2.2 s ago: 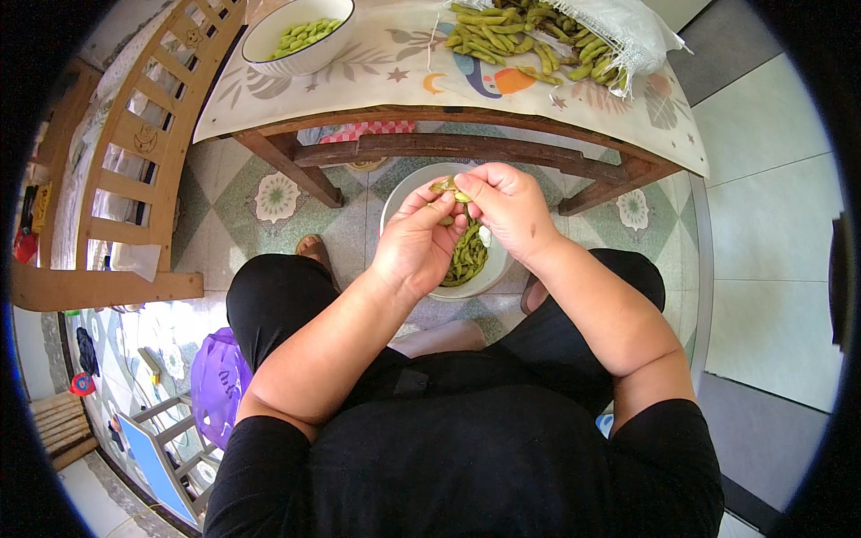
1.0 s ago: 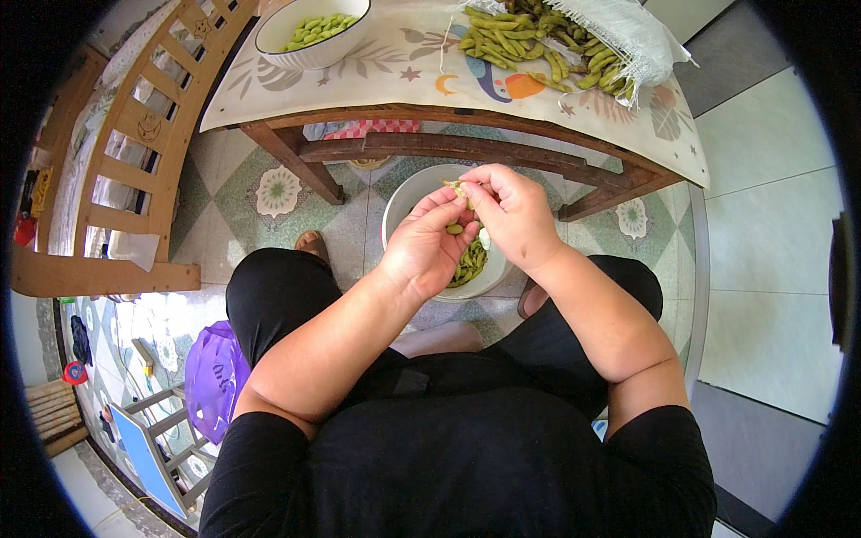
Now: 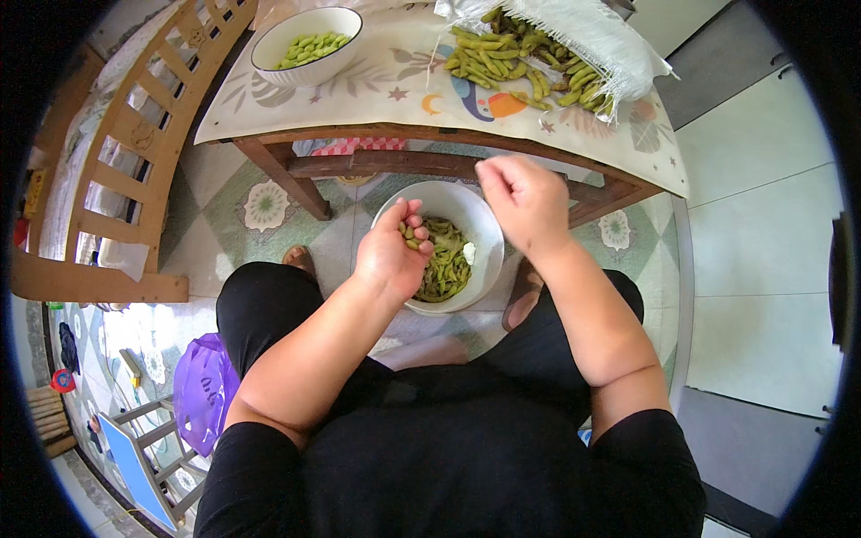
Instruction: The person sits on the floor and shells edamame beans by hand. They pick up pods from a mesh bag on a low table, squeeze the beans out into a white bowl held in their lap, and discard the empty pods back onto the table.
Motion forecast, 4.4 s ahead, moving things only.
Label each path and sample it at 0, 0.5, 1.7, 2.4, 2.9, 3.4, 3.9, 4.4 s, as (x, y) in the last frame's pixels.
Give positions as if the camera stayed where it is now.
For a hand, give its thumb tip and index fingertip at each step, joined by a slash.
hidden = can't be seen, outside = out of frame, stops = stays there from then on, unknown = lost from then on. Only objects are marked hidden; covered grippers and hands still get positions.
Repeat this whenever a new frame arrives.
green edamame pod: (531, 101) (527, 97) (454, 213) (455, 230) (451, 210) (471, 182) (461, 198) (453, 215)
handful of shelled edamame beans: (410, 235) (424, 246) (411, 221) hidden hidden hidden hidden hidden
left hand: (403, 200)/(415, 206) (425, 212)/(434, 219) (449, 213)/(448, 204) (439, 236)/(445, 227) (438, 211)/(437, 209) (460, 232)/(459, 229) (445, 209)/(448, 205) (445, 209)/(443, 210)
right hand: (484, 171)/(488, 170) (536, 103)/(538, 96) (462, 217)/(461, 225) (464, 236)/(477, 233) (460, 213)/(449, 223) (481, 179)/(471, 189) (471, 193)/(462, 202) (458, 219)/(452, 229)

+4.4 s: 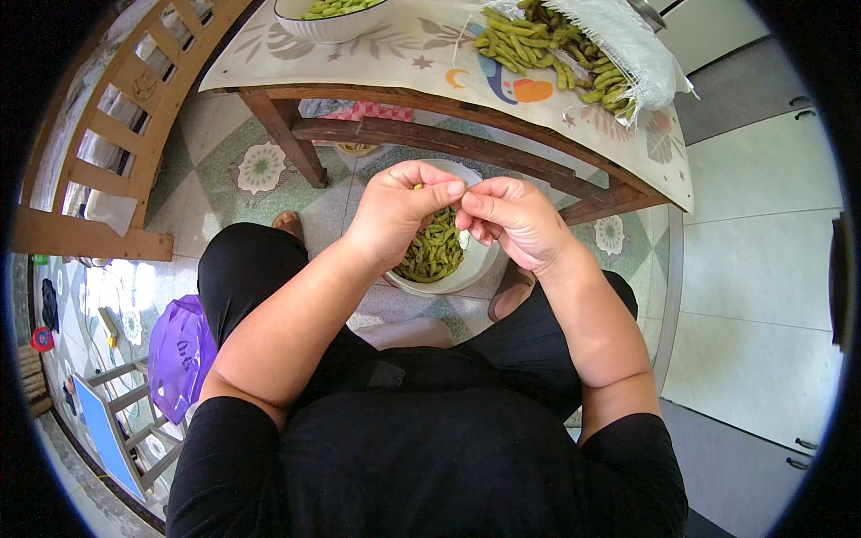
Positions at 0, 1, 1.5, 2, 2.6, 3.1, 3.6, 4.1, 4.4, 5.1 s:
green edamame pod: hidden hidden hidden hidden hidden hidden hidden (571, 90) (540, 91) (494, 178)
handful of shelled edamame beans: hidden (431, 192) (439, 224) (439, 226) (442, 229) (437, 224) (417, 208) (435, 208) hidden hidden
left hand: (458, 185)/(455, 186) (454, 181)/(454, 183) (448, 185)/(452, 192) (447, 185)/(451, 193) (451, 192)/(455, 197) (450, 196)/(458, 190) (412, 165)/(429, 181) (443, 177)/(456, 171) (445, 170)/(459, 169) (467, 192)/(473, 205)
right hand: (470, 197)/(461, 206) (472, 179)/(468, 192) (465, 182)/(455, 186) (466, 178)/(455, 183) (473, 175)/(457, 187) (456, 193)/(456, 181) (512, 151)/(512, 146) (573, 93)/(579, 98) (560, 116)/(549, 122) (491, 187)/(489, 165)

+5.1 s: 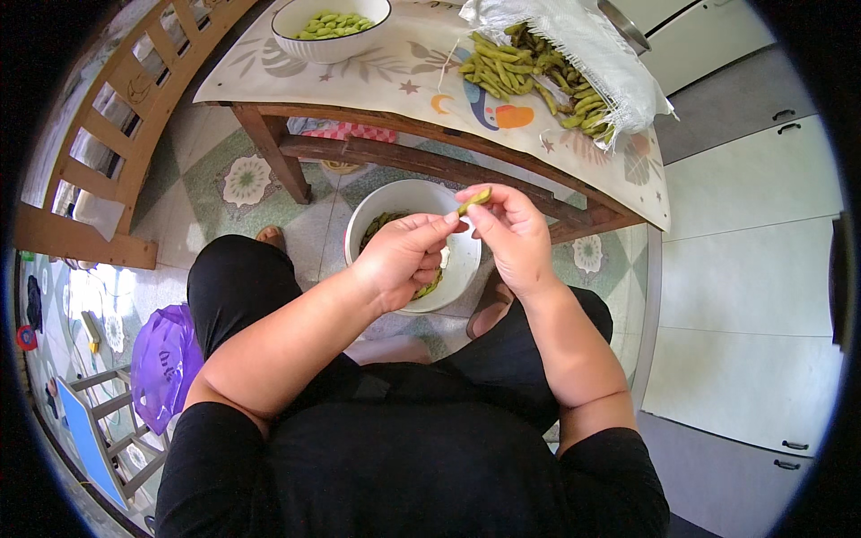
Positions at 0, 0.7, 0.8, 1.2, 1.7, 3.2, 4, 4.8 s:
green edamame pod: (474, 202) (452, 239) (452, 240) (441, 233) (448, 209) (440, 199) (436, 201) (452, 198)
handful of shelled edamame beans: hidden (411, 224) (410, 223) (411, 244) (423, 235) hidden (425, 238) (407, 231)
left hand: (448, 215)/(453, 228) (449, 225)/(446, 224) (450, 221)/(448, 223) (425, 204)/(425, 218) (428, 199)/(437, 199) (439, 207)/(437, 213) (431, 208)/(434, 211) (409, 201)/(422, 205)
right hand: (471, 211)/(469, 190) (454, 236)/(447, 243) (457, 232)/(450, 245) (446, 225)/(441, 234) (453, 211)/(446, 217) (453, 218)/(447, 232) (447, 221)/(456, 230) (462, 219)/(472, 228)

